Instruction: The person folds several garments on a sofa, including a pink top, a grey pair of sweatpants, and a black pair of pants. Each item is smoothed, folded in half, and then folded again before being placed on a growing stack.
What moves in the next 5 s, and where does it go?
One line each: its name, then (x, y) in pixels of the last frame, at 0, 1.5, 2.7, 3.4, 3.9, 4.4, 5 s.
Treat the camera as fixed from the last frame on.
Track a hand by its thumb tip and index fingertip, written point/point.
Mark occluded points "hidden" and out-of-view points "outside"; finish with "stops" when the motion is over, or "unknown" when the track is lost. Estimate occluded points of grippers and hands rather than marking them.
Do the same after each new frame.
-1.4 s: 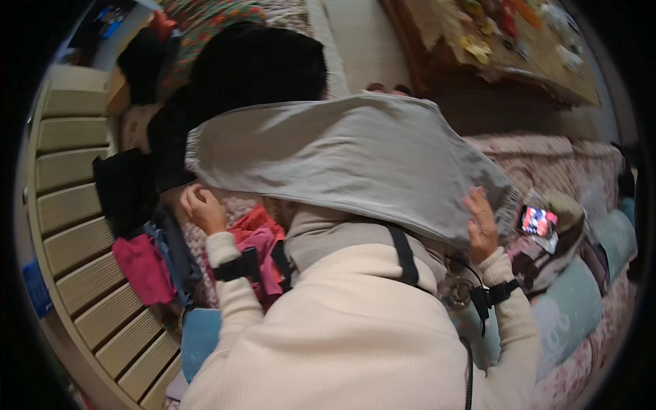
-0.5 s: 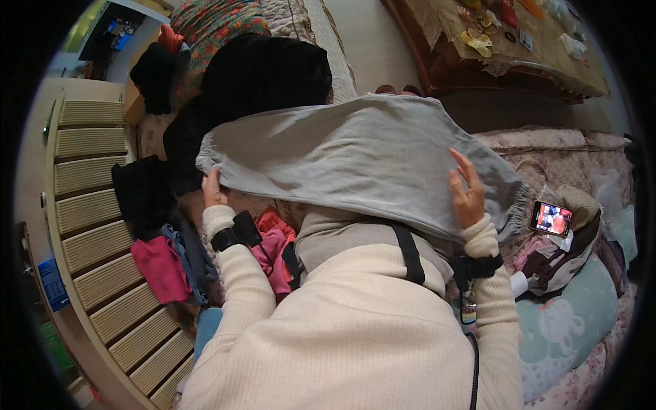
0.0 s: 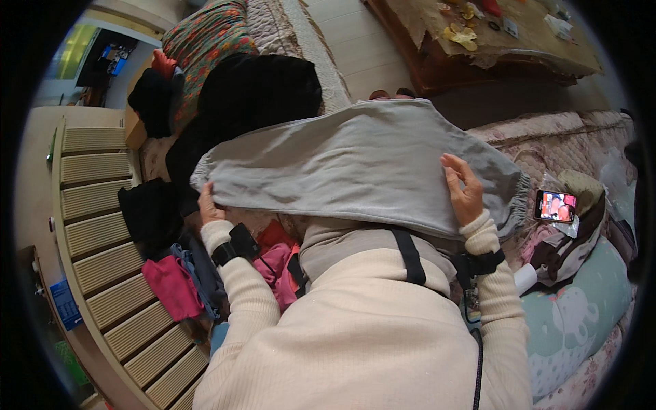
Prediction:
grey sweatpants: (359, 164) (397, 170) (372, 168) (392, 170) stops
left hand: (209, 179)/(213, 176) (323, 168)/(312, 149) (252, 177)/(255, 172) (370, 129)/(371, 112) (370, 132)/(372, 116) unknown
right hand: (450, 170)/(447, 155) (435, 166)/(449, 160) (366, 170)/(383, 158) (492, 154)/(485, 174) (488, 167)/(487, 174) (480, 188)/(487, 174) (475, 192)/(471, 190)

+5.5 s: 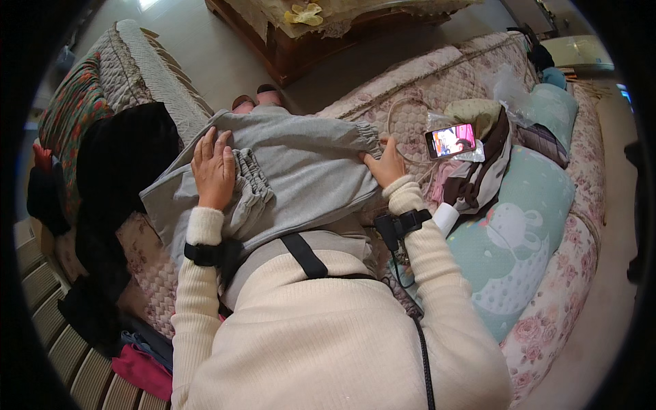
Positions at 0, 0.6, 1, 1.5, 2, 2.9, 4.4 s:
grey sweatpants: (275, 177) (273, 177) (253, 183) (234, 190) (237, 190) (263, 131) (274, 130)
left hand: (227, 149)/(227, 132) (228, 150)/(227, 133) (234, 149)/(230, 132) (169, 205)/(157, 192) (174, 233)/(168, 232) (322, 142)/(319, 136) (220, 167)/(207, 144)
right hand: (363, 151)/(384, 136) (345, 158)/(350, 129) (306, 154)/(308, 134) (234, 183)/(247, 159) (248, 181)/(239, 137) (366, 131)/(310, 138) (373, 127)/(345, 123)

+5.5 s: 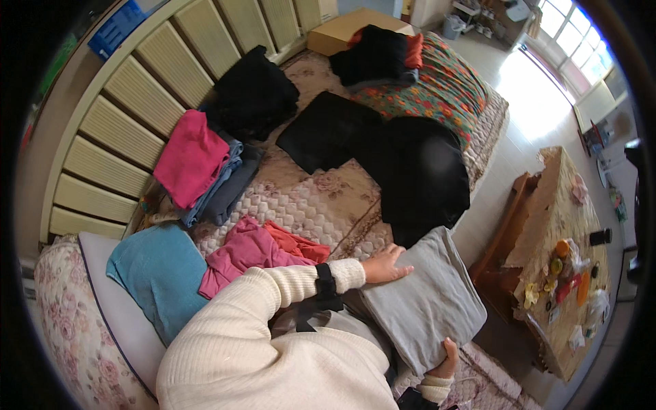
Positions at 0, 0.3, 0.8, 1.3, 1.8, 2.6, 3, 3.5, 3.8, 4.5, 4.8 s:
grey sweatpants: (425, 299) (429, 299) (364, 230) (191, 149) stops
black pants: (323, 131) (323, 131) (323, 131) (323, 131) (323, 131) (327, 130) (410, 236) (508, 276) (506, 280) (421, 285) (423, 268)
left hand: (412, 272)/(403, 249) (411, 266)/(404, 266) (294, 236)/(303, 220) (173, 176)/(178, 176) (175, 165)/(165, 159) (306, 94)/(311, 91) (509, 155)/(532, 63) (399, 68)/(433, 42) (409, 79)/(421, 67) (342, 121)/(353, 117) (363, 78)/(378, 73)
right hand: (448, 342)/(440, 331) (452, 338)/(449, 322) (421, 266)/(422, 236) (396, 248)/(397, 229) (420, 268)/(419, 256) (419, 283)/(415, 272) (423, 280)/(427, 244) (510, 349)/(537, 337) (517, 371)/(536, 368) (461, 333)/(459, 339) (470, 322)/(468, 323)

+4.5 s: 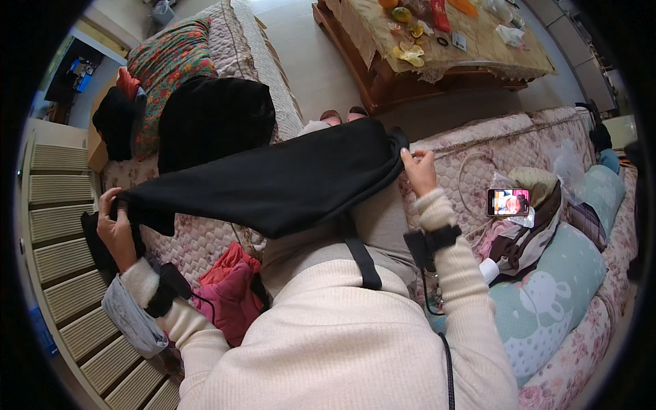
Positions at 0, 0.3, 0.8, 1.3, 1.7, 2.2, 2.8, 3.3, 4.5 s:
black pants: (282, 182) (270, 171) (309, 142) (306, 186) (318, 175) (321, 175) (332, 170) (329, 169) (299, 175)
left hand: (120, 199)/(119, 188) (91, 176)/(91, 162) (108, 178)/(106, 170) (202, 219)/(199, 217) (215, 213)/(212, 211) (292, 192)/(290, 176) (312, 204)/(312, 176) (302, 202)/(308, 179) (260, 215)/(262, 199)
right hand: (399, 149)/(410, 153) (401, 132)/(404, 134) (453, 175)/(448, 168) (433, 195)/(429, 194) (464, 184)/(469, 179) (441, 191)/(441, 195) (460, 178)/(458, 179) (457, 162)/(455, 163) (469, 185)/(482, 190)

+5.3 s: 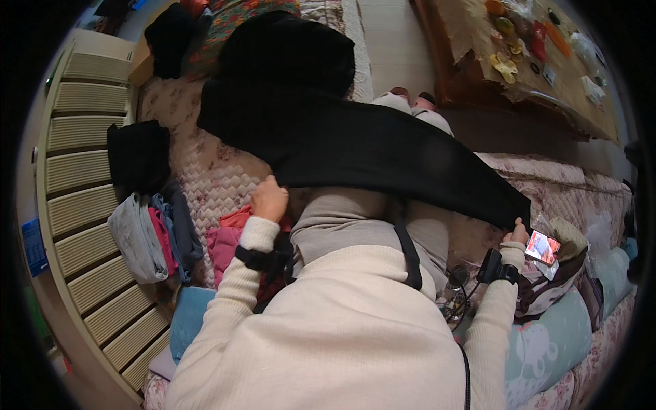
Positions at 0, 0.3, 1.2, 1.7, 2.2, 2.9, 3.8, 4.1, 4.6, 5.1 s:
black pants: (354, 146) (373, 152) (380, 155) (376, 155) (377, 156) (373, 155) (340, 151) (329, 145) (324, 145) (315, 143)
left hand: (280, 186)/(271, 184) (273, 184)/(266, 174) (271, 184)/(264, 173) (259, 179)/(253, 168) (267, 180)/(263, 170) (271, 189)/(268, 177) (290, 193)/(285, 184) (293, 194)/(287, 185) (300, 201)/(296, 192) (306, 200)/(300, 189)
right hand: (516, 216)/(514, 222) (508, 213)/(515, 208) (532, 216)/(535, 209) (522, 204)/(528, 203) (499, 199)/(496, 212) (517, 211)/(516, 219) (458, 135)/(458, 124) (328, 104)/(330, 94) (317, 107)/(326, 96) (290, 104)/(301, 90)

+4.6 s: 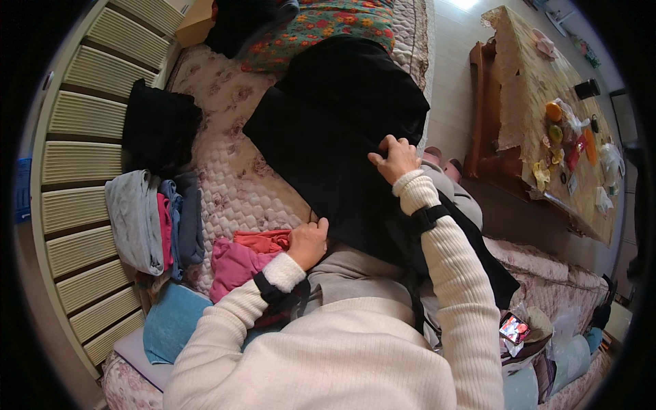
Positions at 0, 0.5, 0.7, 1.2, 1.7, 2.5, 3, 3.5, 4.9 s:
black pants: (364, 195) (355, 189) (354, 189) (343, 180) (349, 187) (385, 208) (385, 205) (396, 214) (415, 220)
left hand: (321, 238)/(320, 229) (327, 238)/(324, 226) (330, 240)/(326, 226) (331, 241)/(328, 233) (329, 241)/(324, 234) (319, 233)/(318, 224) (322, 232)/(317, 223) (319, 228)/(314, 218) (411, 217)/(419, 195)
right hand: (371, 156)/(382, 147) (346, 142)/(359, 130) (317, 129)/(332, 118) (312, 108)/(312, 101) (290, 103)/(289, 97) (434, 192)/(440, 188) (429, 183)/(437, 177) (447, 231)/(467, 211) (489, 284)/(485, 283)

